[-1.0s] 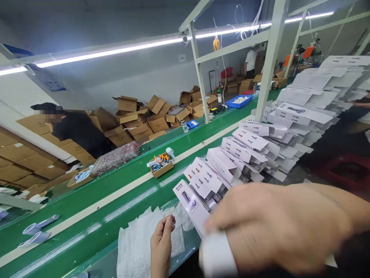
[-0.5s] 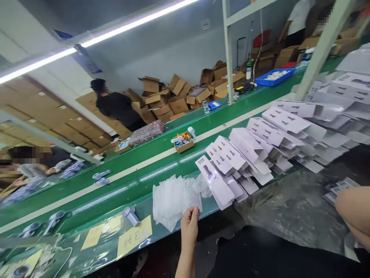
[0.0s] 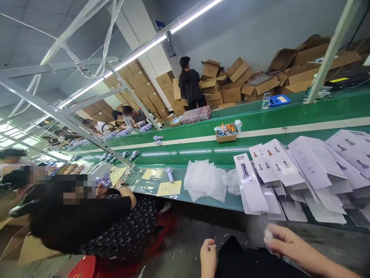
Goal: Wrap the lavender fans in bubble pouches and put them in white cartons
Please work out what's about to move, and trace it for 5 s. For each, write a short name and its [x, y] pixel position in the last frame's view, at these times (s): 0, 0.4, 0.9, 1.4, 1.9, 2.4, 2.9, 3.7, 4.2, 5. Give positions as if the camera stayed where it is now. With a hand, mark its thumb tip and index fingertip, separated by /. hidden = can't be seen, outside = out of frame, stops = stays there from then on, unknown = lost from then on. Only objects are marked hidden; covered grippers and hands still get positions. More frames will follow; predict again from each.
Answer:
lavender handheld fan: [169, 175] [169, 175] [168, 171] [172, 167] [217, 197] [211, 191] [208, 195] [210, 201] [207, 196] [198, 187]
clear bubble pouch: hidden hidden hidden hidden hidden [205, 174] [200, 174] [205, 182] [208, 195] [200, 189]
left hand: [215, 242]/[215, 242] [195, 197]/[197, 198] [172, 173]/[167, 174] [176, 169]/[175, 172] [209, 192]/[212, 191] [208, 179]/[205, 180] [201, 180]/[203, 183] [202, 195]/[204, 198] [205, 189]/[203, 191] [203, 190]/[204, 184]
right hand: [264, 236]/[271, 244] [217, 210]/[218, 202] [222, 186]/[221, 182] [205, 187]/[207, 189] [219, 191]/[220, 193] [211, 188]/[212, 185] [205, 192]/[210, 190] [208, 192]/[214, 189] [215, 197]/[217, 203] [228, 209]/[229, 190]

